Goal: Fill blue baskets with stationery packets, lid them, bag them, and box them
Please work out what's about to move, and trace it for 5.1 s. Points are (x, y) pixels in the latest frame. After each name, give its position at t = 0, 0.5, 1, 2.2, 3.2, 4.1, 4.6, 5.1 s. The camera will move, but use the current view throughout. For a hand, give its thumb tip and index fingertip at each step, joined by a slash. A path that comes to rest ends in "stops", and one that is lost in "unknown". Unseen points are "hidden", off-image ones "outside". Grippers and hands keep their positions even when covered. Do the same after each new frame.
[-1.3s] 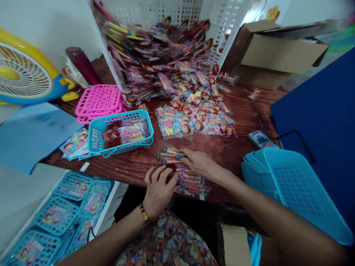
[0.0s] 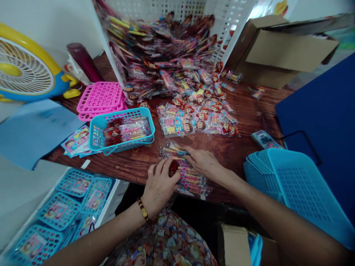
large bunch of stationery packets: (183, 171) (184, 170) (184, 171) (184, 168) (183, 169) (196, 166) (204, 162) (208, 159)
left hand: (177, 185)/(179, 172) (177, 184)/(179, 175) (177, 183)/(179, 175) (176, 183)/(182, 169) (178, 187)/(184, 179) (181, 177)/(180, 169) (203, 181)/(202, 169) (191, 171)/(193, 154)
right hand: (186, 156)/(181, 148) (186, 156)/(182, 147) (186, 155)/(183, 148) (187, 157)/(183, 148) (178, 161)/(181, 149) (209, 175)/(216, 165) (203, 180)/(209, 158) (211, 174)/(213, 155)

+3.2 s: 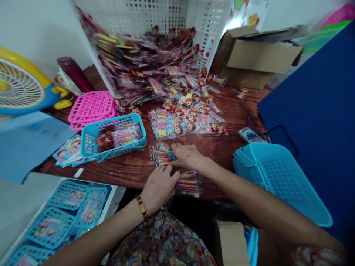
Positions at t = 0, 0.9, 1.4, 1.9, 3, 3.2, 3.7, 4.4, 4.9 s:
large bunch of stationery packets: (175, 169) (187, 166) (194, 161) (198, 158) (193, 164) (191, 163) (192, 165) (195, 167) (195, 169)
left hand: (172, 187)/(176, 178) (174, 177)/(172, 169) (193, 179)/(193, 167) (183, 171)/(183, 154) (189, 177)/(193, 153) (180, 159)/(175, 140) (179, 148)/(179, 140) (182, 148)/(183, 145) (188, 152)/(187, 153)
right hand: (170, 162)/(172, 151) (200, 173)/(206, 163) (194, 177)/(199, 157) (201, 171)/(203, 153) (194, 185)/(197, 160) (196, 181)/(197, 159) (195, 183)/(196, 154) (197, 186)/(199, 149) (196, 188)/(196, 151)

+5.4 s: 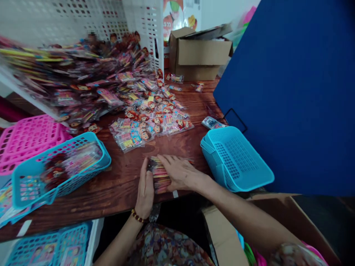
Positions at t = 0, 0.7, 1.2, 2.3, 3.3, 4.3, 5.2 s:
blue plastic basket with handles: (61, 171) (61, 171) (61, 171) (96, 169) (93, 170) stops
large bunch of stationery packets: (164, 174) (154, 178) (159, 174) (81, 169) (88, 169) (92, 168) (97, 168)
left hand: (148, 172)/(146, 159) (159, 189)/(155, 159) (158, 190)/(140, 163) (48, 195)/(54, 178) (75, 185)/(61, 166) (70, 177)/(69, 162) (89, 167)/(86, 153)
right hand: (166, 189)/(158, 157) (162, 190)/(156, 163) (161, 188)/(156, 162) (79, 184)/(74, 161) (83, 180)/(77, 150) (81, 161)/(76, 148) (95, 169)/(90, 156)

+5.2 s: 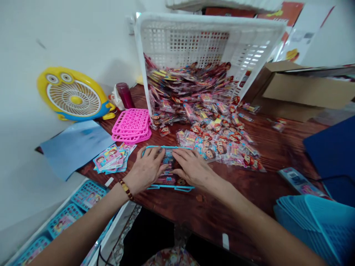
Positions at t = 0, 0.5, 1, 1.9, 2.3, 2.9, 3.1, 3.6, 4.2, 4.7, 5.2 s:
blue plastic basket with handles: (168, 168) (168, 168) (167, 165) (151, 151) stops
large bunch of stationery packets: (167, 166) (169, 165) (166, 162) (152, 148) stops
small bunch of cartoon stationery packets: hidden hidden (198, 143) (210, 191) (197, 185) (195, 199) (199, 198) (205, 195) (200, 197) (198, 197) (193, 193)
left hand: (167, 164)/(166, 151) (168, 165)/(166, 150) (174, 179)/(184, 158) (198, 187)/(201, 180) (187, 185)/(187, 182) (187, 198)/(186, 193) (189, 199)/(189, 194) (194, 195)/(196, 195) (195, 199)/(198, 182) (192, 200)/(196, 196) (185, 201)/(188, 197)
right hand: (173, 169)/(171, 155) (175, 168)/(172, 151) (195, 150)/(195, 140) (227, 183)/(223, 181) (224, 164)/(225, 159) (209, 177)/(213, 171) (230, 174)/(232, 165) (211, 181)/(212, 171) (213, 205)/(200, 190) (220, 190)/(213, 185) (214, 163)/(212, 159)

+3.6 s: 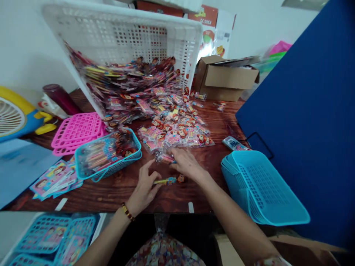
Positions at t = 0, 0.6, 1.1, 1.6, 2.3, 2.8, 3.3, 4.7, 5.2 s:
small bunch of cartoon stationery packets: (168, 179) (163, 182) (162, 183) (157, 181) stops
left hand: (158, 183)/(159, 182) (160, 186)/(159, 169) (157, 188)/(160, 183) (151, 191)/(153, 186) stops
right hand: (172, 165)/(171, 156) (175, 184)/(163, 176) (177, 170)/(173, 168) (175, 150)/(173, 146) (163, 136)/(158, 132) (168, 140)/(165, 138) (167, 143)/(164, 141) (178, 141)/(176, 142) (156, 137)/(162, 132)

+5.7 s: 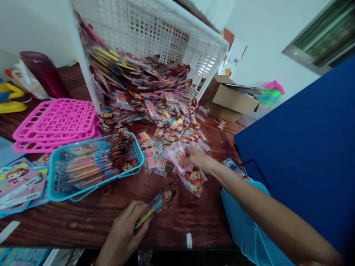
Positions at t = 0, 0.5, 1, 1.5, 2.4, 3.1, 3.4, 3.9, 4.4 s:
blue plastic basket with handles: (95, 167) (95, 167) (95, 167) (95, 167) (95, 167) (105, 164) (108, 172) (161, 200) (166, 210)
large bunch of stationery packets: (96, 163) (96, 163) (96, 163) (96, 163) (96, 163) (105, 157) (107, 165) (157, 193) hidden
small bunch of cartoon stationery packets: (156, 206) (156, 207) (156, 204) (155, 204) (154, 209) (160, 198) (174, 203) (187, 184) (166, 197)
pink packet with red-haired cartoon girl: (191, 180) (184, 175) (203, 151) (203, 154) hidden hidden hidden hidden hidden
left hand: (148, 217)/(150, 208) (148, 217)/(151, 208) (149, 217)/(149, 206) (150, 218)/(148, 207) (149, 223)/(153, 206) (79, 166)/(80, 151) (71, 162)/(77, 158) (155, 230)/(140, 202) (155, 213)/(160, 192)
right hand: (180, 162)/(178, 155) (188, 179)/(183, 169) (205, 148)/(197, 149) (200, 147)/(198, 148) (160, 228)/(155, 197) (162, 215)/(161, 197) (167, 206)/(165, 184) (175, 192)/(177, 166) (156, 201)/(164, 168)

